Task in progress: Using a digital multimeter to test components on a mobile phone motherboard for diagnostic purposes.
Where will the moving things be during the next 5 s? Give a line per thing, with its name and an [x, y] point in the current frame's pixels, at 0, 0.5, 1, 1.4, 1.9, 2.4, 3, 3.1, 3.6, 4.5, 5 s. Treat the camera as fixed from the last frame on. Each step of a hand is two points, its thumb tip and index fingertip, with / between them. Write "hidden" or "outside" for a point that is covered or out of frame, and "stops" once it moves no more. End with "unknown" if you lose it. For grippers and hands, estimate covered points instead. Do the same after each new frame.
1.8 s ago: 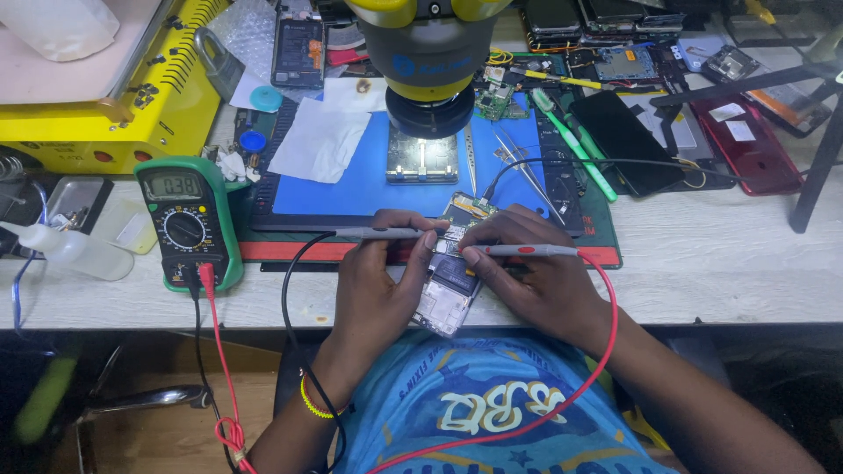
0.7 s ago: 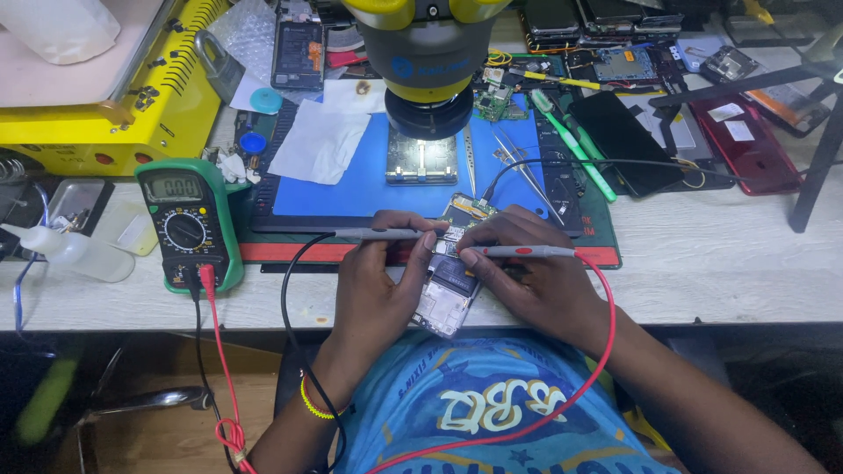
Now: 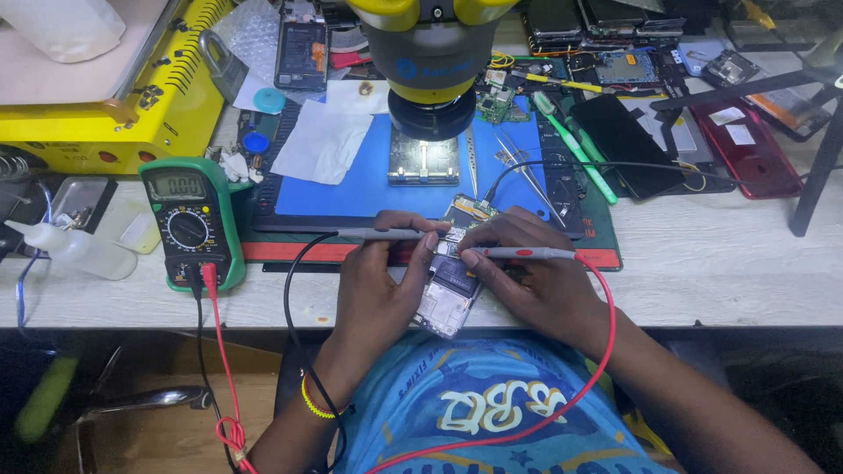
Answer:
grey multimeter probe with black lead: [385, 234] [384, 235] [385, 234] [385, 234] [385, 235] [384, 237] [383, 235] [384, 233] [382, 230] [376, 205] [373, 230]
grey and red multimeter probe with red lead: [522, 253] [522, 253] [521, 253] [521, 253] [523, 254] [522, 255] [522, 253] [522, 252] [525, 250] [535, 222] [535, 239]
left hand: [432, 233]/[430, 227] [431, 234]/[429, 227] [433, 234]/[431, 227] [432, 234]/[430, 228] [433, 235]/[431, 228] [435, 235]/[434, 229] [435, 234]/[434, 228] [436, 235]/[434, 228] [433, 231]/[429, 226] [421, 217]/[418, 215] [422, 233]/[419, 227]
right hand: [463, 251]/[458, 241] [463, 253]/[456, 243] [462, 251]/[457, 241] [461, 252]/[456, 242] [461, 254]/[459, 245] [464, 252]/[460, 246] [462, 251]/[461, 245] [462, 249]/[461, 244] [460, 247]/[459, 241] [474, 235]/[466, 231] [471, 238]/[463, 232]

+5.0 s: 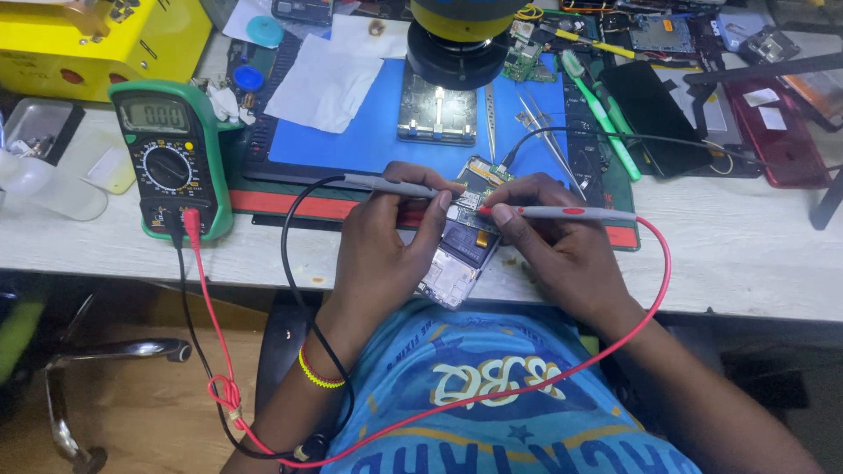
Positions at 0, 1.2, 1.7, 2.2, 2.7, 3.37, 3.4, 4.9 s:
grey multimeter probe with black lead: [393, 187] [393, 209] [406, 212] [412, 215] [415, 218] [165, 228] [179, 222] [335, 253]
grey and red multimeter probe with red lead: [566, 212] [568, 231] [567, 246] [555, 246] [553, 249] [553, 247] [556, 248] [557, 254]
left hand: [447, 195]/[442, 189] [451, 211]/[449, 201] [452, 215]/[450, 199] [453, 217]/[455, 201] [458, 220]/[457, 203] [178, 181]/[233, 216] [170, 171]/[216, 213] [360, 203]/[400, 195]
right hand: [498, 205]/[487, 198] [507, 210]/[494, 200] [498, 225]/[490, 216] [493, 224]/[486, 217] [491, 226]/[482, 219] [495, 225]/[486, 222] stops

